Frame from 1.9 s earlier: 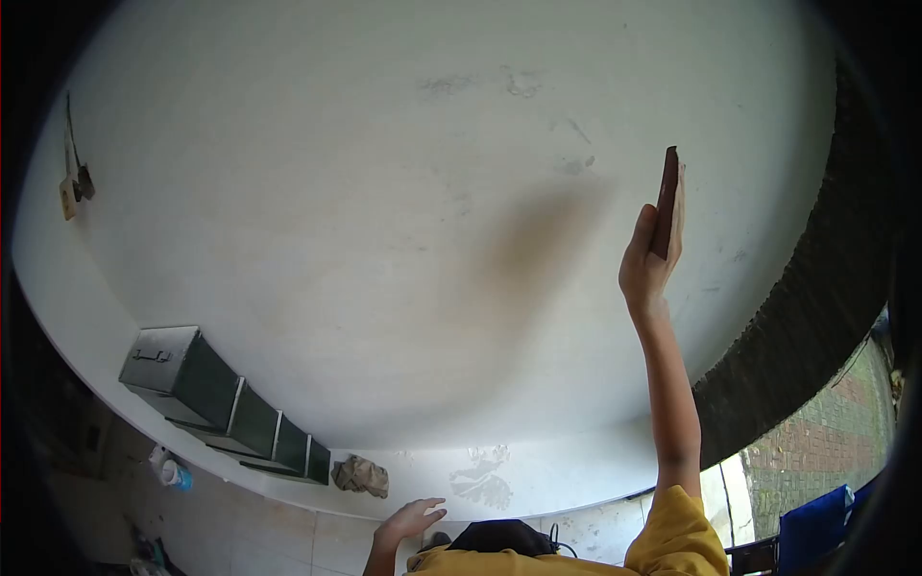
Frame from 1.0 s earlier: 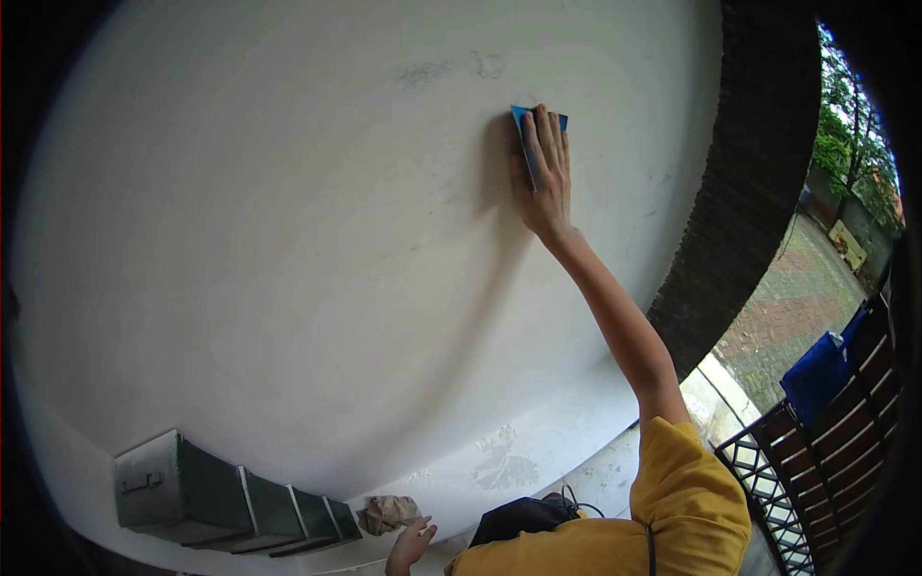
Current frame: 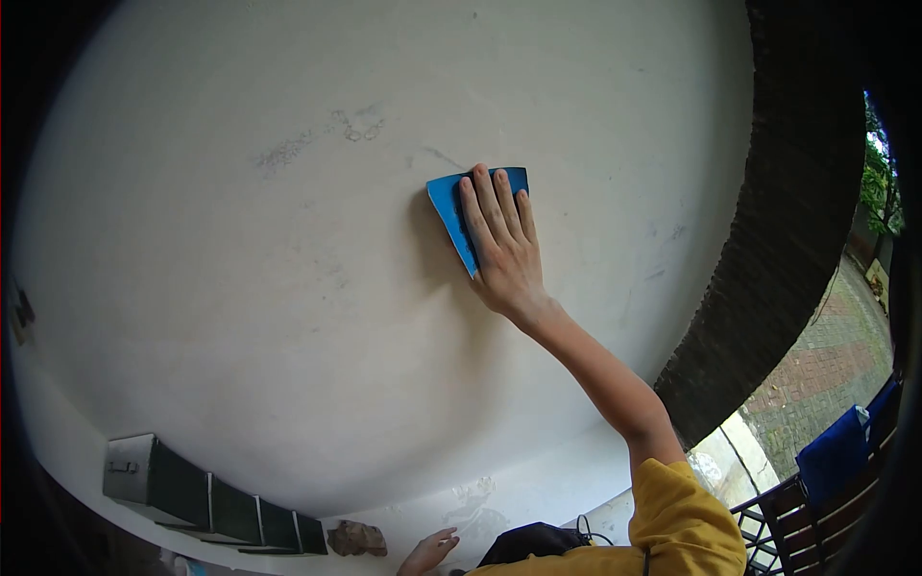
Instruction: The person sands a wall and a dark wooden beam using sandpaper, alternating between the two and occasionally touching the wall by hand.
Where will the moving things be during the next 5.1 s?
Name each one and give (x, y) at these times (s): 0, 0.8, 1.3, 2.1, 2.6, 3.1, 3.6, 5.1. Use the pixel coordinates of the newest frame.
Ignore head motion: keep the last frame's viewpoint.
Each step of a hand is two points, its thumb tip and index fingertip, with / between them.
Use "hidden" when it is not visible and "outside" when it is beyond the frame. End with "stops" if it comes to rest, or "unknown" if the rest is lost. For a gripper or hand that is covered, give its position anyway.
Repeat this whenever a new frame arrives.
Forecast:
red sandpaper with blue backing: (478, 216) (470, 100) (470, 125) (482, 247) (480, 242) (474, 194) (471, 109) (469, 89)
left hand: (457, 538)/(454, 529) (418, 540)/(416, 533) (431, 539)/(431, 529) (434, 543)/(434, 533) (434, 538)/(433, 531) (443, 534)/(442, 529) (435, 534)/(434, 530) (434, 551)/(433, 545)
right hand: (466, 238)/(465, 181) (439, 137)/(449, 72) (440, 151)/(457, 86) (459, 252)/(474, 198) (456, 260)/(474, 206) (457, 210)/(463, 156) (439, 142)/(450, 84) (440, 65)/(457, 7)

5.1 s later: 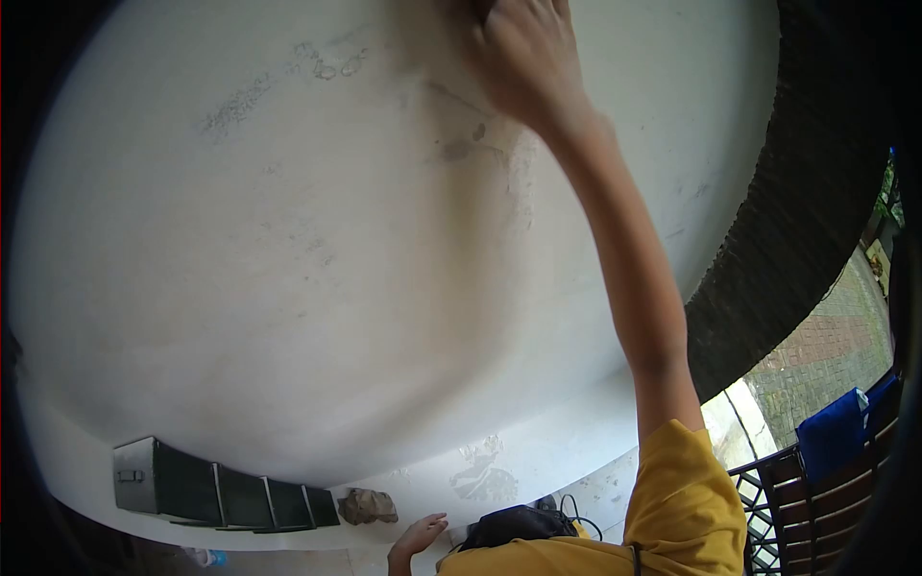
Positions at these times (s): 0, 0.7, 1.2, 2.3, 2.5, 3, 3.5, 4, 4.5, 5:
red sandpaper with blue backing: (483, 7) (492, 44) hidden (503, 101) (534, 236) (553, 390) (624, 345) (626, 320) (578, 365) (570, 396)
left hand: (446, 523)/(444, 516) (449, 521)/(449, 514) (452, 533)/(451, 526) (452, 531)/(451, 526) (447, 526)/(446, 520) (461, 534)/(462, 528) (483, 514)/(478, 508) (510, 508)/(507, 503) (542, 451)/(531, 412) (536, 472)/(523, 430)
right hand: outside (461, 44)/outside (477, 21)/outside (464, 128)/(476, 54) (477, 22)/outside (542, 398)/(555, 367) (647, 337)/(623, 327) (658, 309)/(629, 296) (598, 369)/(575, 349) (594, 396)/(568, 378)

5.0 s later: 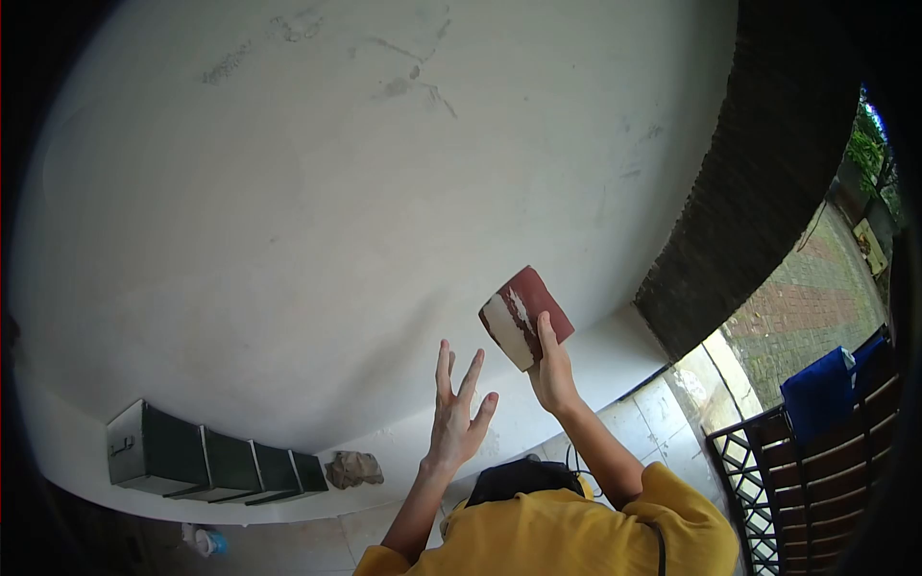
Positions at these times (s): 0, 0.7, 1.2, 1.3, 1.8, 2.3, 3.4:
red sandpaper with blue backing: (526, 317) (556, 307) (686, 233) (703, 235) (635, 129) (692, 224) (685, 250)
left hand: (497, 394)/(482, 351) (563, 386)/(559, 345) (622, 292)/(606, 261) (633, 289)/(619, 259) (546, 407)/(539, 407) (495, 464)/(494, 469) (503, 465)/(504, 468)
right hand: (548, 312)/(525, 302) (589, 290)/(552, 286) (682, 237)/(668, 225) (687, 236)/(677, 222) (618, 137)/(637, 108) (696, 213)/(674, 210) (692, 257)/(695, 258)

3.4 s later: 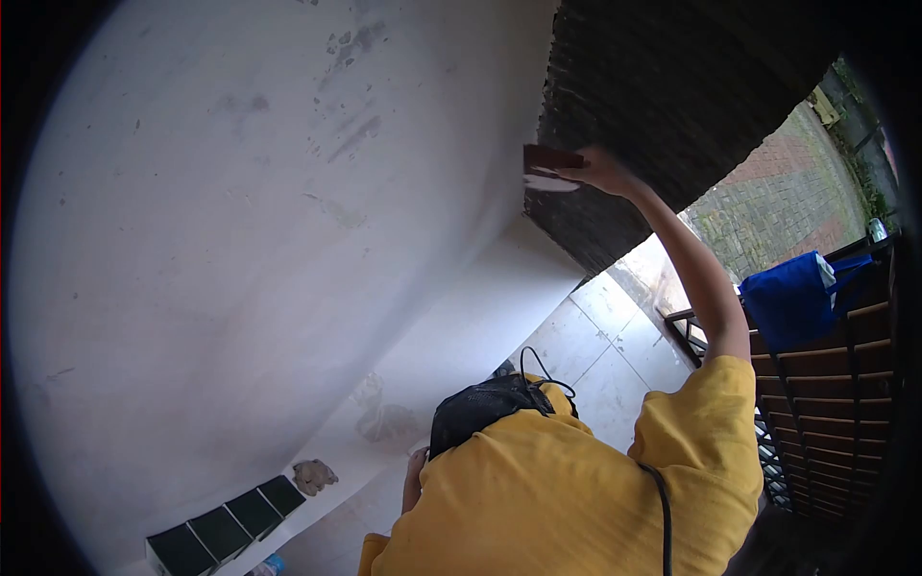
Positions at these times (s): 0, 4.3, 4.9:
red sandpaper with blue backing: (553, 167) (597, 136) (612, 110)
right hand: (567, 176)/(574, 174) (621, 142)/(625, 154) (620, 137)/(641, 151)

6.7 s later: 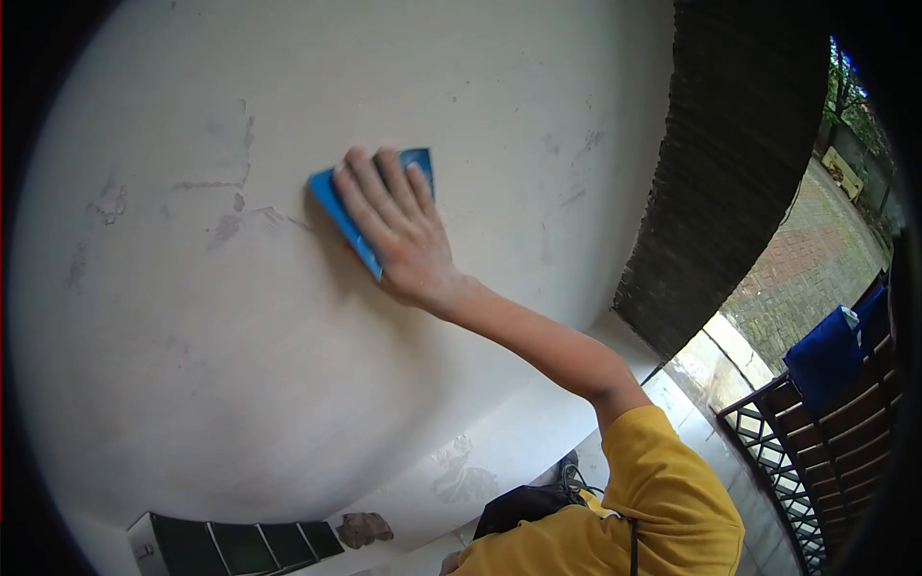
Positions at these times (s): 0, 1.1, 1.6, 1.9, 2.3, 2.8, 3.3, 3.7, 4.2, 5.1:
red sandpaper with blue backing: (375, 204) (192, 90) (184, 118) (365, 298) (275, 199) (340, 287) (345, 275) (235, 146) (224, 123) (321, 262)
left hand: (450, 537)/(455, 537) (447, 555)/(453, 554) (448, 550)/(454, 549) (452, 563)/(456, 561) (459, 573)/(460, 569) (394, 567)/(400, 565) (417, 563)/(423, 562) (413, 558)/(419, 558) (423, 570)/(429, 569) unknown
right hand: (365, 231)/(359, 168) (172, 153)/(144, 77) (171, 130)/(134, 66) (352, 308)/(331, 279) (295, 227)/(238, 185) (350, 293)/(314, 262) (349, 281)/(316, 251) (265, 190)/(205, 145) (222, 142)/(178, 79) (314, 291)/(293, 237)

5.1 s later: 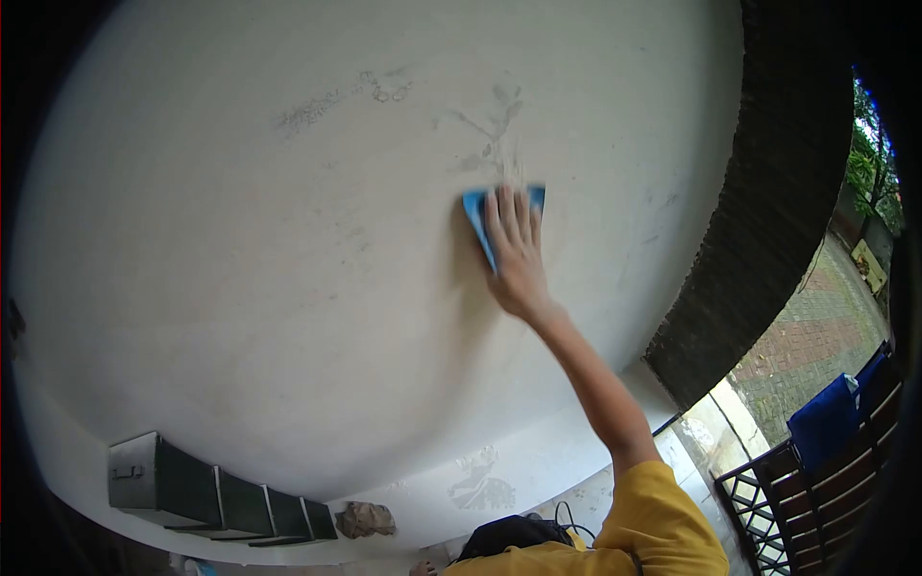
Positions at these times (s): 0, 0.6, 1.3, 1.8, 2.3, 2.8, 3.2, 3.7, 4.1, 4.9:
red sandpaper with blue backing: (503, 223) (504, 70) (507, 259) (505, 329) (583, 424) (602, 391) (569, 330) (643, 248) (609, 282) (578, 242)
right hand: (483, 245)/(490, 196) (466, 53)/(484, 0) unknown

